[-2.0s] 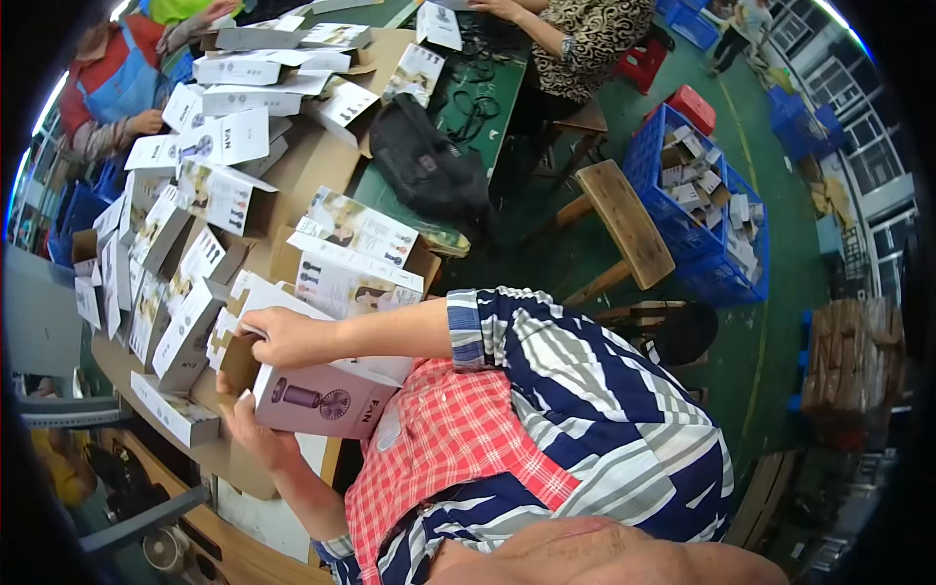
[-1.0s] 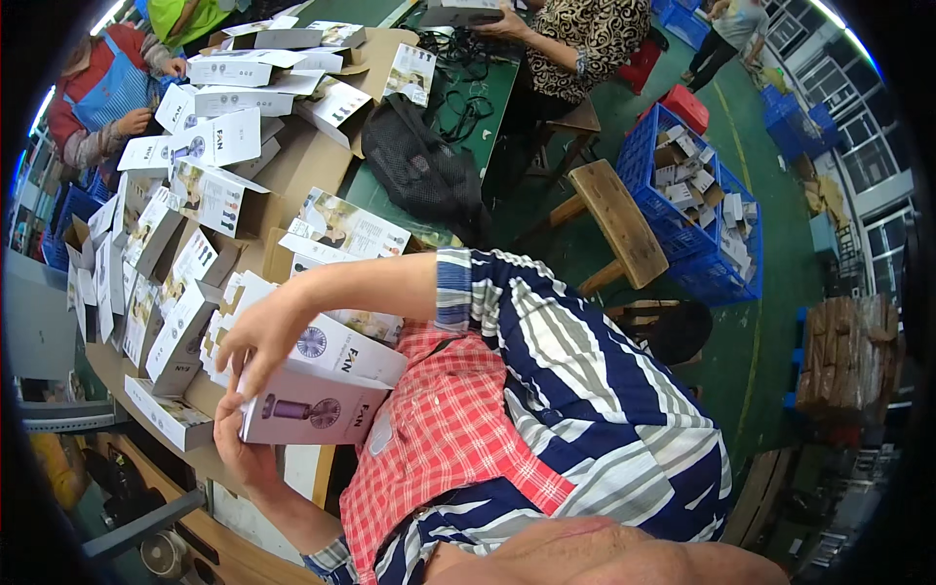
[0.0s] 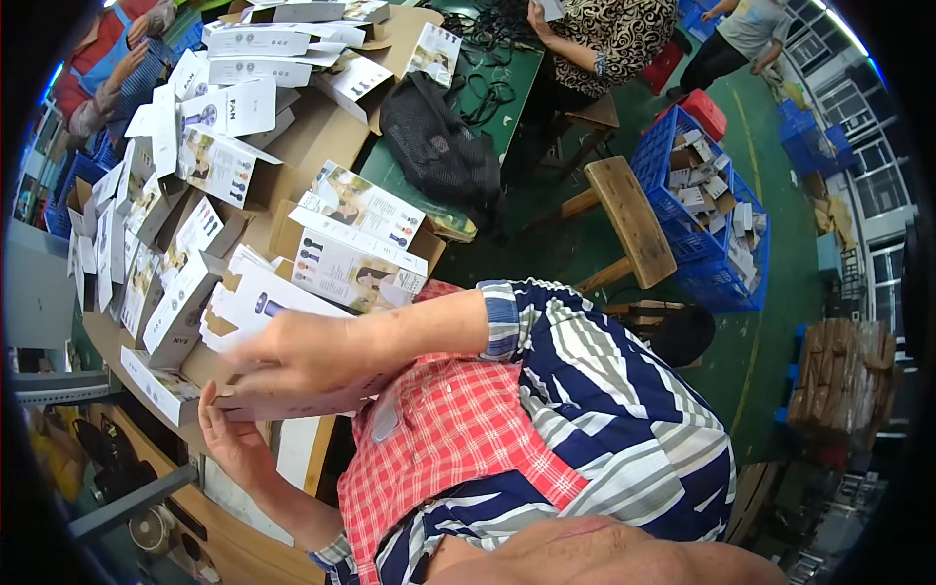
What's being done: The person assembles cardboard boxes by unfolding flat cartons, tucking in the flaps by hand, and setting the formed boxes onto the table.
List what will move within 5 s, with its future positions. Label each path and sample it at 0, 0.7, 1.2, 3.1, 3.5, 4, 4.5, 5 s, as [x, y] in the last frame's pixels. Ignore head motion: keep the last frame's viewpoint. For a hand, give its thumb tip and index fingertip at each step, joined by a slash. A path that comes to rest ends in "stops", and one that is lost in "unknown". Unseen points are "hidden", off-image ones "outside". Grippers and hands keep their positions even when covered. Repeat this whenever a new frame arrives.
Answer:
white fan box: [300, 395] [323, 383] [326, 389] [177, 83] stops
white fan box: [278, 304] [278, 304] [278, 304] [309, 391] [323, 378] [326, 378] [295, 362] [193, 227]
white fan box: hidden hidden hidden hidden hidden hidden [341, 331] [311, 348]
left hand: [211, 408]/[209, 383] [245, 397]/[206, 353] [248, 392]/[248, 378] [222, 408]/[211, 360] [246, 386]/[218, 335] [255, 384]/[260, 377] [209, 397]/[195, 367] [239, 365]/[229, 351]
right hand: [262, 404]/[234, 371] [244, 301]/[234, 324] [265, 363]/[254, 366] [234, 346]/[221, 285] [268, 331]/[262, 338] [277, 358]/[263, 352] [255, 345]/[225, 309] [261, 324]/[251, 276]

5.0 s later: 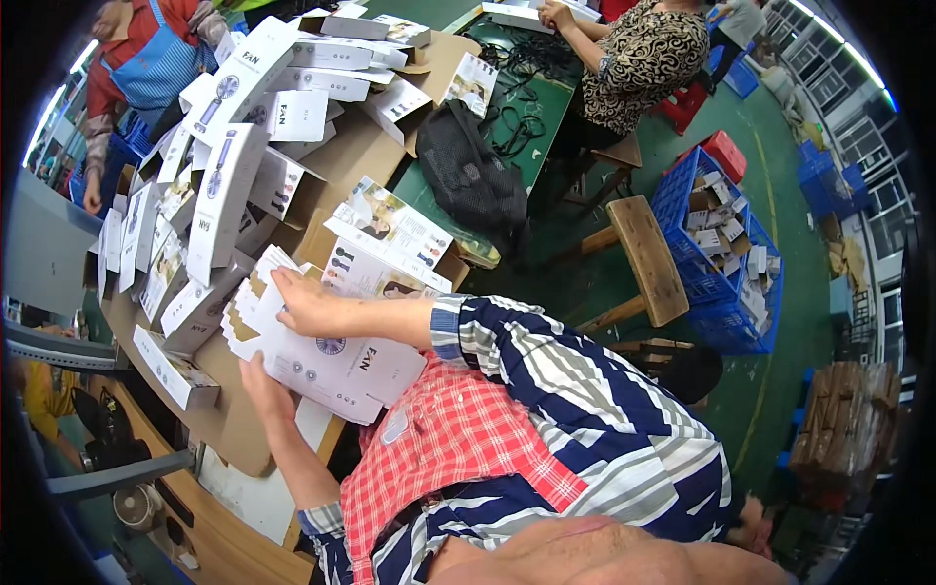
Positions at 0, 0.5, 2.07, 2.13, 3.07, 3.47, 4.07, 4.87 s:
white fan box: [329, 351] [316, 381] [338, 369] [344, 367] [331, 381] hidden hidden hidden
white fan box: hidden hidden [244, 320] [244, 320] [244, 320] [244, 320] [298, 367] [346, 367]
left hand: [254, 357]/[246, 343] [223, 384]/[219, 361] [282, 368]/[250, 325] [287, 363]/[258, 317] [259, 376]/[265, 355] [219, 378]/[207, 362] [234, 377]/[238, 367] [264, 365]/[244, 319]
right hand: [283, 320]/[279, 273] [273, 358]/[255, 326] [294, 291]/[274, 302] [304, 299]/[288, 305] [319, 364]/[272, 335] [292, 250]/[289, 212] [277, 317]/[264, 264] [276, 289]/[263, 306]

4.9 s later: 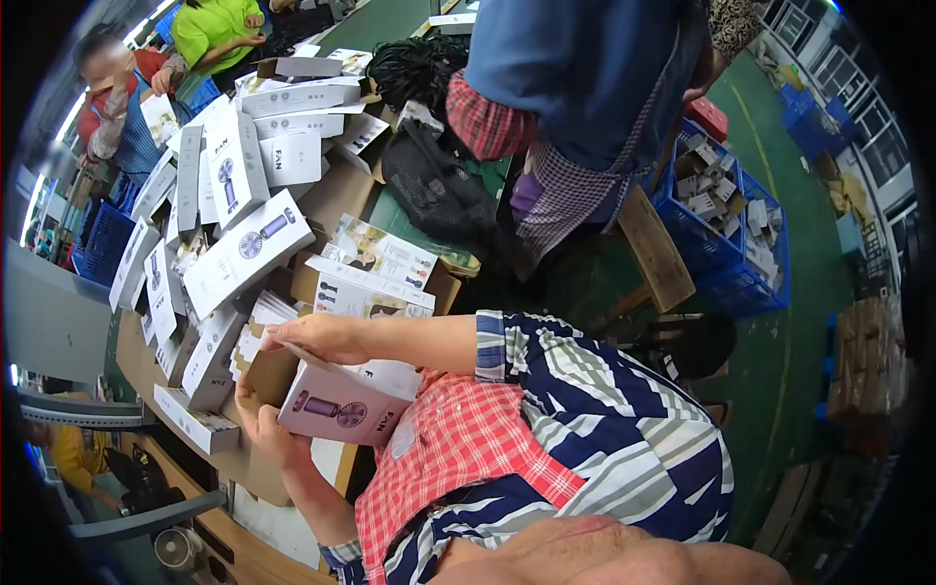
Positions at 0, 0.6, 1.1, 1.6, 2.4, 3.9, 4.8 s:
white fan box: [339, 398] [343, 400] [329, 399] [119, 175] [149, 186] [149, 186] hidden
white fan box: hidden hidden [270, 330] [270, 330] [317, 382] [331, 410] [217, 317]
left hand: [273, 405]/[249, 366] [280, 396]/[279, 385] [302, 400]/[284, 375] [234, 411]/[222, 406] [249, 403]/[240, 396] [283, 409]/[269, 372] [221, 449]/[209, 437]
right hand: [269, 336]/[263, 352] [295, 371]/[290, 370] [313, 376]/[284, 349] [247, 313]/[245, 277] [280, 369]/[263, 311] [294, 372]/[268, 377] [233, 245]/[225, 242]

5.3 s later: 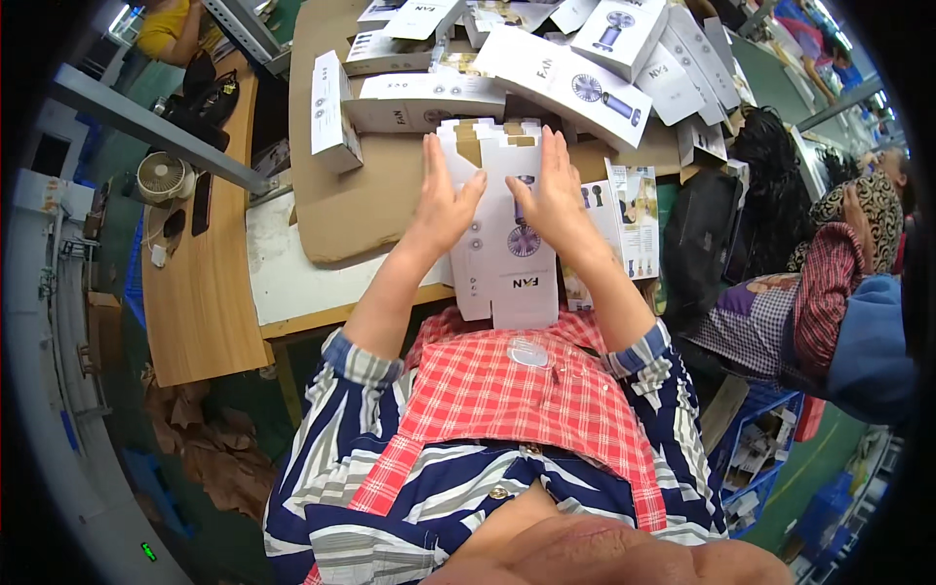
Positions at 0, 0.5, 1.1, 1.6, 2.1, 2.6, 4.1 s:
white fan box: [505, 234] [522, 273] [537, 264] [541, 278] [521, 254] hidden hidden
white fan box: hidden [506, 155] [506, 155] [506, 155] [506, 155] [506, 229] [529, 265]
left hand: [478, 177]/[426, 140] [490, 226]/[519, 199] [476, 204]/[490, 168] [478, 227]/[492, 245] [406, 160]/[419, 142] [450, 165]/[441, 145] [486, 215]/[501, 158]
right hand: [519, 177]/[556, 130] [559, 217]/[584, 153] [543, 208]/[523, 190] [522, 241]/[515, 211] [536, 246]/[515, 185] [501, 171]/[532, 143] [548, 204]/[523, 200]

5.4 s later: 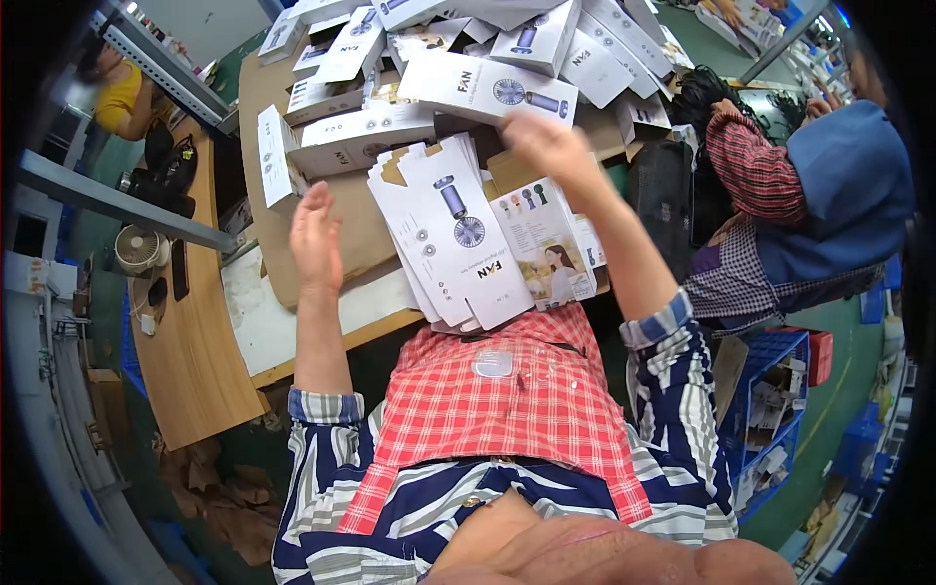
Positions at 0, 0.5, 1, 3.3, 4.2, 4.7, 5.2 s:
white fan box: [456, 234] [443, 241] [450, 287] [523, 16] stops
left hand: [321, 209]/[320, 186] [382, 203]/[350, 176] [398, 250]/[422, 214] [465, 166]/[474, 167] [464, 173]/[470, 166] [461, 174]/[465, 171] [465, 173]/[465, 172]
right hand: [514, 136]/[512, 122] [451, 216]/[475, 165] [466, 211]/[477, 156] [472, 189]/[476, 153] [460, 203]/[467, 172] [463, 197]/[469, 163] [459, 198]/[465, 176]

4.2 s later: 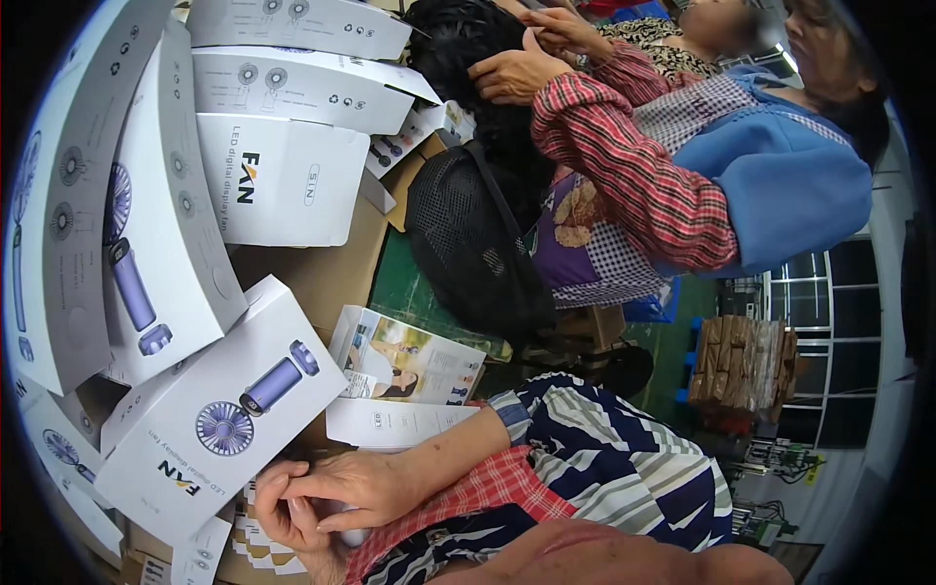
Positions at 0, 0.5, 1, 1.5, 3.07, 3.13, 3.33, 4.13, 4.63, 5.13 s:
white carton with photo print: [395, 417] [395, 417] [395, 417] [395, 417] [395, 417] [395, 417] [395, 417] [395, 417] [407, 388] [402, 396]
left hand: [291, 496]/[278, 475] [288, 495]/[279, 477] [293, 498]/[282, 478] [294, 504]/[285, 485] [295, 490]/[286, 474] [289, 487]/[283, 472] [288, 488]/[281, 472] [256, 345]/[261, 317] [351, 397]/[308, 369] [379, 406]/[355, 377]

